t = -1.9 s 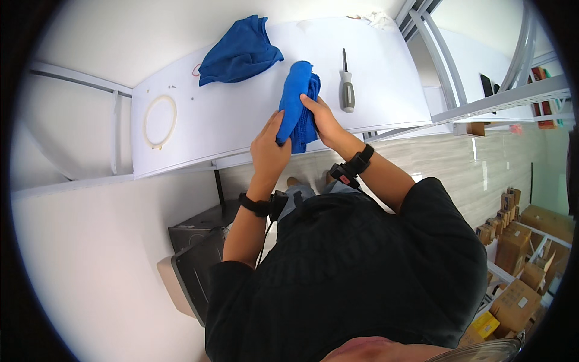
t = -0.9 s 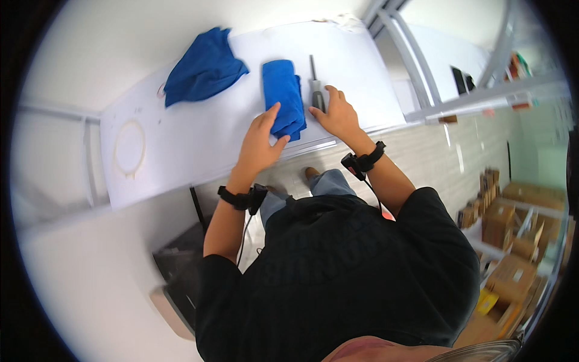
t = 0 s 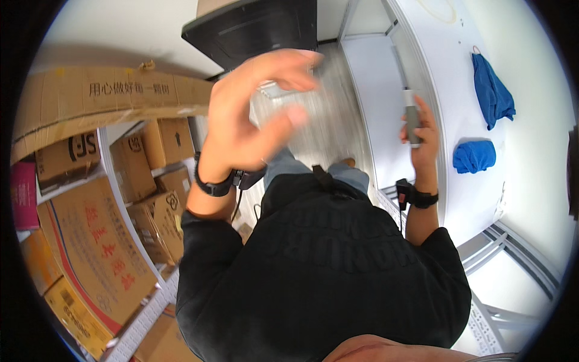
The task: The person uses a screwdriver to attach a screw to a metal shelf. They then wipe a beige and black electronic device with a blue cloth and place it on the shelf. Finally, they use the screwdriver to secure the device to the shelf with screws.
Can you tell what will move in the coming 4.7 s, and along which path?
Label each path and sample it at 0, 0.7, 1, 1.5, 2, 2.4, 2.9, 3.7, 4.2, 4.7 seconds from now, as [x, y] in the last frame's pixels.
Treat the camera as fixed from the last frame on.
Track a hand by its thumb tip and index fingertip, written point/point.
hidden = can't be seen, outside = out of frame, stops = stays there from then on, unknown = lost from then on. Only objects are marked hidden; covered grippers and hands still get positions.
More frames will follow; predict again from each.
gray-handled screwdriver: [411, 111] [273, 56] [269, 52] [263, 50] [262, 48] [261, 50] [262, 50] [259, 53] [261, 55] [262, 56]
left hand: [307, 108]/[310, 60] [260, 21]/[272, 19] [259, 18]/[271, 14] [256, 16]/[264, 13] [254, 16]/[263, 15] [262, 16]/[264, 25] [263, 18]/[264, 27] [262, 21]/[266, 28] [263, 19]/[266, 24] [264, 17]/[270, 21]
right hand: [419, 131]/[415, 96] [283, 74]/[283, 57] [277, 70]/[279, 53] [273, 67]/[271, 52] [263, 69]/[270, 48] [261, 69]/[272, 49] [260, 71]/[272, 50] [260, 64]/[270, 55] [257, 69]/[271, 60] [261, 71]/[272, 61]

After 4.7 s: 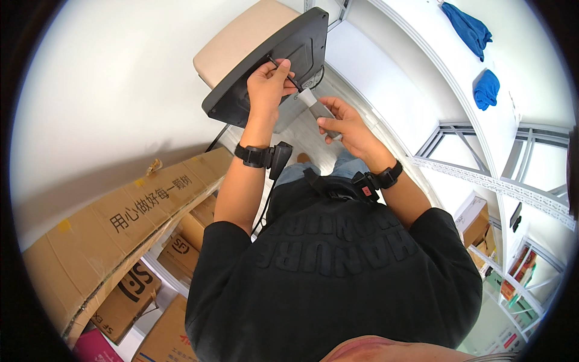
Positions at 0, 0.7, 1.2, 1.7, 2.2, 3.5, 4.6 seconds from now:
gray-handled screwdriver: [313, 102] [313, 105] [333, 107] [411, 107] [459, 103] [445, 76] [354, 67]
small black screw: hidden hidden hidden [387, 53] [449, 55] stops
left hand: [285, 61]/[289, 63] [280, 65]/[285, 61] [288, 62]/[298, 56] [381, 49]/[388, 53] [446, 49]/[445, 52] [414, 37]/[413, 38] [312, 32]/[321, 30]
right hand: [320, 117]/[316, 102] [325, 117]/[317, 104] [345, 120]/[336, 107] [420, 118]/[410, 110] [467, 115]/[458, 106] [453, 87]/[445, 80] [382, 76]/[363, 69]

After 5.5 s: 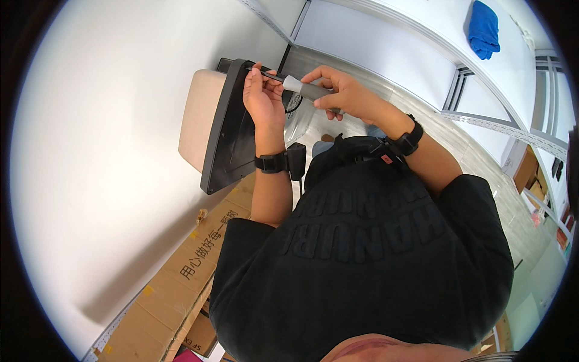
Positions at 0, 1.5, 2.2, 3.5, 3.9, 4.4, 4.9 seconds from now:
gray-handled screwdriver: [299, 87] [302, 90] [302, 87] [339, 83] [413, 76] [466, 76] [472, 73]
small black screw: hidden hidden hidden [273, 56] [362, 27] [434, 20] [439, 16]
left hand: [252, 69]/[260, 62] [255, 66]/[262, 64] [257, 65]/[262, 61] [263, 59]/[276, 48] [358, 22]/[365, 24] [432, 14]/[433, 15] [440, 14]/[439, 12]
right hand: [317, 104]/[305, 83] [317, 94]/[310, 87] [315, 98]/[308, 85] [358, 84]/[343, 79] [432, 84]/[415, 76] [480, 86]/[467, 76] [485, 84]/[474, 77]

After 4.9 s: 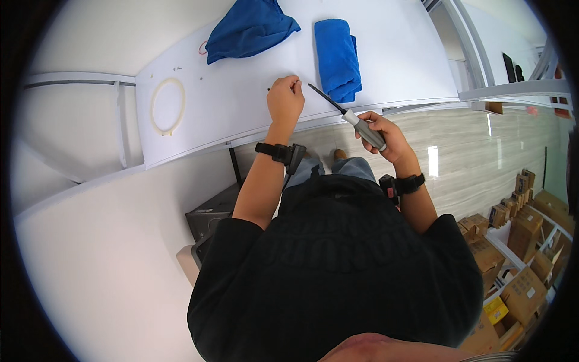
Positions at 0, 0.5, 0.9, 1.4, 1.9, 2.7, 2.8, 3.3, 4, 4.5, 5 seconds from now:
gray-handled screwdriver: [355, 121] [361, 119] [342, 151] [327, 252] [318, 285] [311, 288] stops
small black screw: [296, 93] [300, 79] hidden hidden hidden hidden hidden hidden hidden hidden hidden
left hand: [298, 82]/[297, 79] [302, 82]/[300, 75] [281, 157]/[287, 146] [289, 270]/[289, 260] [281, 292]/[280, 284] [277, 292]/[279, 283] [277, 292]/[278, 284] [281, 294]/[281, 286] stops
right hand: [372, 122]/[360, 120] [379, 120]/[366, 117] [358, 142]/[343, 146] [335, 246]/[327, 248] [326, 287]/[318, 284] [321, 291]/[312, 288] [320, 293]/[312, 288] [323, 300]/[312, 289] [322, 298]/[313, 285] stops

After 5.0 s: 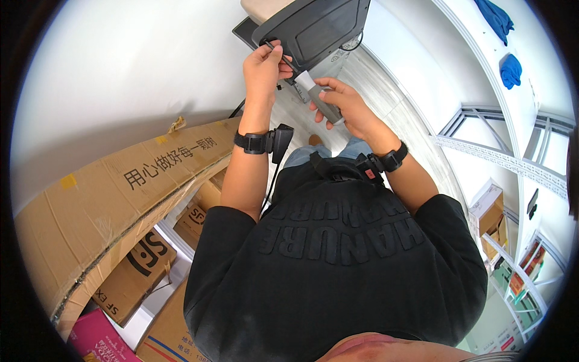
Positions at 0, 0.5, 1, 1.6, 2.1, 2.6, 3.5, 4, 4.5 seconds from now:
gray-handled screwdriver: [310, 87] [309, 88] [309, 91] [322, 94] [383, 95] [469, 91] [487, 61] [487, 65] [487, 70]
small black screw: hidden hidden hidden hidden [386, 37] [504, 56] [501, 21] [494, 19] hidden
left hand: [281, 45]/[283, 44] [276, 45]/[281, 43] [276, 43]/[283, 43] [277, 45]/[284, 45] [339, 41]/[349, 45] [452, 37]/[452, 39] [477, 22]/[477, 25] [470, 23]/[471, 23] [470, 25]/[472, 24]
right hand: [320, 94]/[312, 85] [326, 94]/[312, 88] [316, 111]/[313, 89] [333, 113]/[324, 93] [392, 111]/[382, 95] [474, 107]/[467, 95] [494, 71]/[485, 65] [494, 75]/[485, 70] [493, 80]/[485, 74]

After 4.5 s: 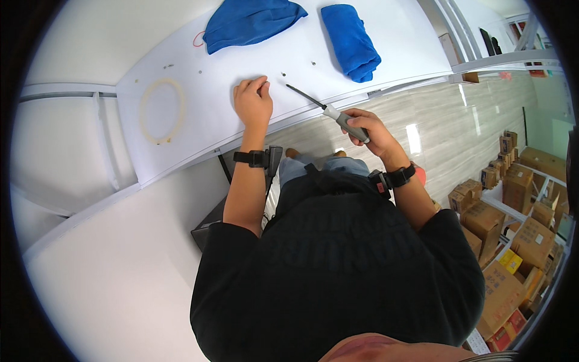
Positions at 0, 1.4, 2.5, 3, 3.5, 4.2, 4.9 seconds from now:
gray-handled screwdriver: [336, 115] [327, 248] [321, 281] stops
left hand: [266, 84]/[266, 79] [296, 264]/[293, 257] [292, 289]/[292, 284] [292, 288]/[292, 283] stops
right hand: [351, 120]/[339, 117] [333, 248]/[328, 247] [328, 281]/[323, 280] [327, 279]/[324, 280] [334, 286]/[323, 277] [333, 285]/[322, 275] [334, 283]/[325, 273]

